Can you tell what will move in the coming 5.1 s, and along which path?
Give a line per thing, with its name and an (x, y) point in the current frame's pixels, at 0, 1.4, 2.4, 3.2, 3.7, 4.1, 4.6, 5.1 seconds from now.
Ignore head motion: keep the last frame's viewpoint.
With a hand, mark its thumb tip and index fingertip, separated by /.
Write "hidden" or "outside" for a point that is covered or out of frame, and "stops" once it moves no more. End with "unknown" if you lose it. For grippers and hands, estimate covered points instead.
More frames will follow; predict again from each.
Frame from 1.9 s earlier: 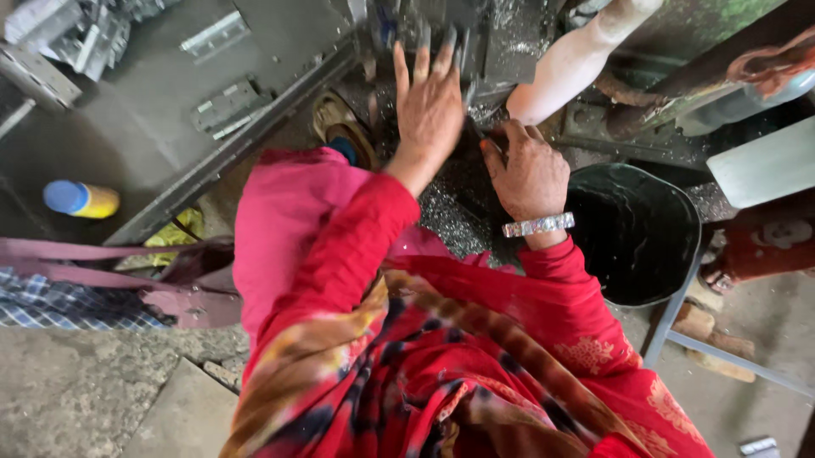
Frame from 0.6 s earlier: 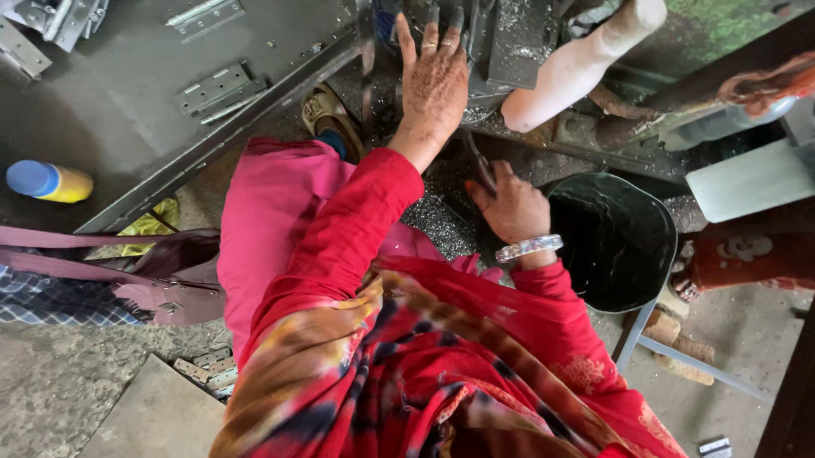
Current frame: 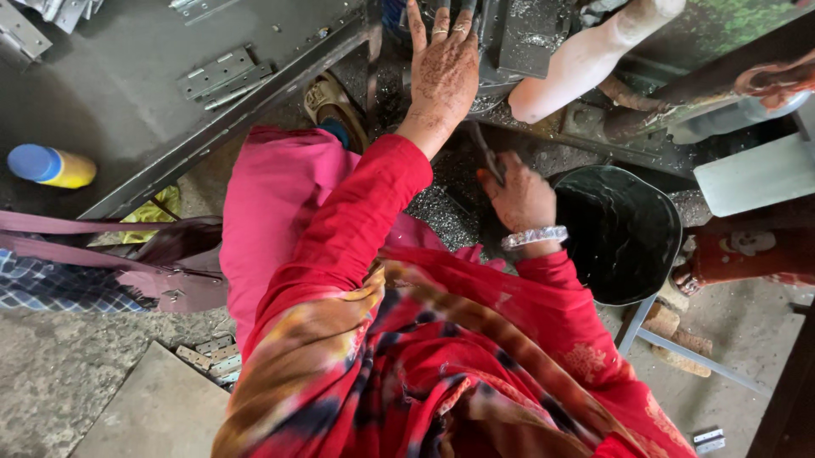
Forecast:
bent metal lever handle: (490, 159) (482, 166) (481, 166) (478, 130) (480, 129) (480, 127) hidden hidden
steel hinge: (216, 71) (216, 71) (216, 71) (246, 53) (263, 42) (263, 22) (525, 86) (529, 120)
left hand: (468, 51)/(467, 26) (469, 39)/(464, 10) outside (223, 38)/(210, 32) (271, 50)/(239, 45) (268, 40)/(262, 17) (503, 116)/(516, 73) (523, 140)/(521, 109)
right hand: (477, 176)/(500, 171) (473, 180)/(499, 173) (474, 187)/(495, 184) (499, 127)/(512, 119) (499, 130)/(513, 125) (495, 133)/(511, 123) (499, 147)/(536, 97) (522, 156)/(529, 121)

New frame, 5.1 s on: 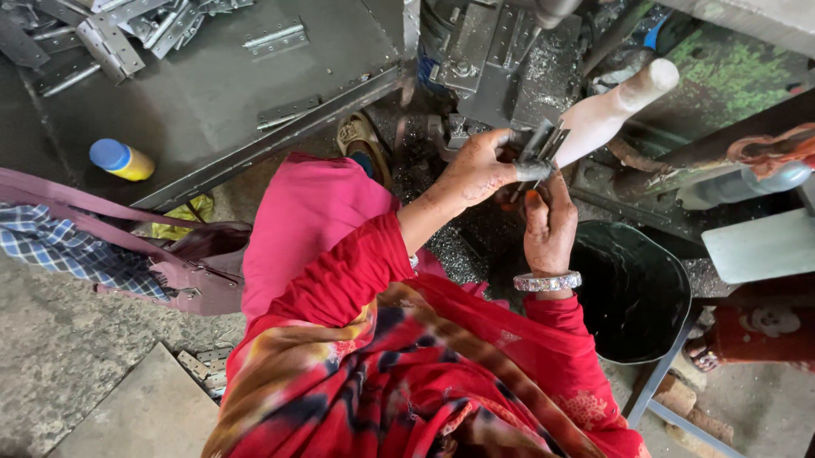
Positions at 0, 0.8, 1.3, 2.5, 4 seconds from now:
bent metal lever handle: hidden (520, 180) (508, 179) (505, 196) (501, 194)
steel hinge: (540, 153) (508, 74) hidden hidden hidden
left hand: (535, 174)/(536, 149) (500, 105)/(503, 73) (497, 96)/(496, 73) (507, 91)/(503, 68) unknown
right hand: (533, 186)/(541, 157) (519, 184)/(535, 165) (510, 201)/(525, 181) (495, 214)/(518, 203) (492, 206)/(516, 200)

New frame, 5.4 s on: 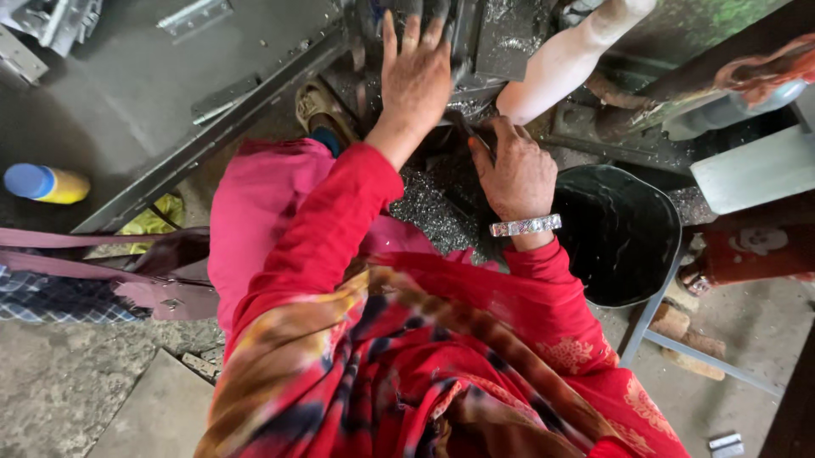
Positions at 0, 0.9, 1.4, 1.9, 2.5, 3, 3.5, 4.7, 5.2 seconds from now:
bent metal lever handle: (476, 137) (458, 183) (462, 187) (467, 184) (469, 168) (462, 173) (445, 138) stops
steel hinge: (224, 100) (224, 100) (224, 100) (224, 100) (224, 100) (224, 100) (212, 94) (200, 36) (187, 56)
left hand: (454, 64)/(442, 36) (439, 69)/(430, 45) (443, 62)/(439, 33) (445, 51)/(440, 33) (446, 26)/(442, 4) (435, 32)/(430, 6) (222, 104)/(217, 78) (212, 61)/(194, 37) (202, 61)/(186, 42)
right hand: (472, 141)/(492, 129) (455, 201)/(477, 191) (453, 205)/(475, 198) (453, 204)/(476, 193) (460, 187)/(484, 174) (459, 189)/(481, 175) (479, 117)/(488, 106) (463, 125)/(477, 114) (469, 122)/(481, 114)

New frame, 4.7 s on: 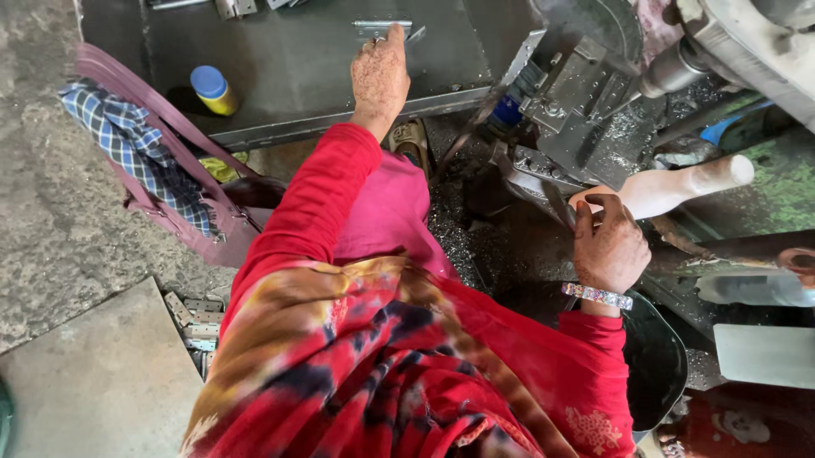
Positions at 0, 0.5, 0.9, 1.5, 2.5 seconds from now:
bent metal lever handle: (558, 204) (558, 204) (558, 204) (594, 222) (554, 246)
steel hinge: (413, 38) (400, 46) (597, 108) (593, 136) hidden
left hand: (395, 58)/(394, 34) (391, 54)/(391, 35) (560, 132)/(583, 121) (574, 170)/(578, 151) (589, 143)/(593, 121)
right hand: (583, 204)/(597, 200) (591, 203)/(603, 202) (597, 208)/(607, 207) (587, 221)/(608, 216) (538, 258)/(558, 259)

